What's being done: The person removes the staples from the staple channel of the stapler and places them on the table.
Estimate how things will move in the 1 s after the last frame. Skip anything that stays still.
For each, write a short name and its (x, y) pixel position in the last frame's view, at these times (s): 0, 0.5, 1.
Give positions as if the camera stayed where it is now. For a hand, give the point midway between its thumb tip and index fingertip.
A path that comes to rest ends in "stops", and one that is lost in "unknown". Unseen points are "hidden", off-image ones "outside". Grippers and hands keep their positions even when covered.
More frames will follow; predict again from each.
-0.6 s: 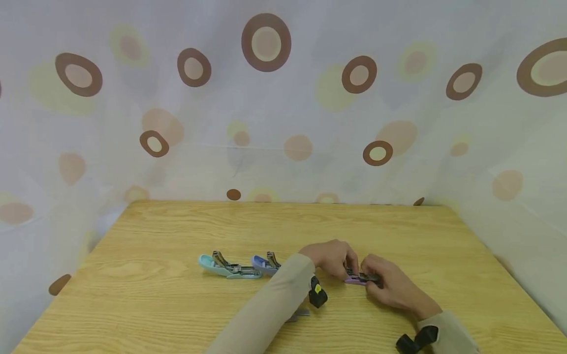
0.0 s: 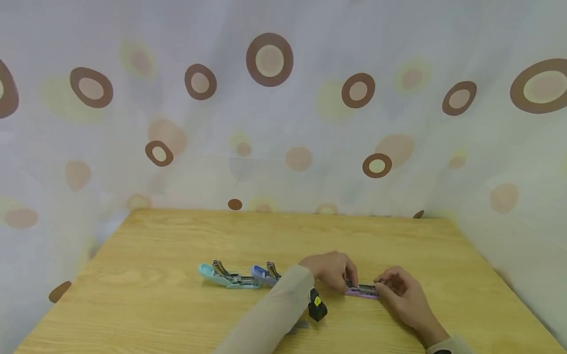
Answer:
small strip of metal staples: (375, 283) (370, 291) (347, 315)
left hand: (355, 285) (357, 281) (354, 272)
right hand: (381, 277) (374, 287) (350, 311)

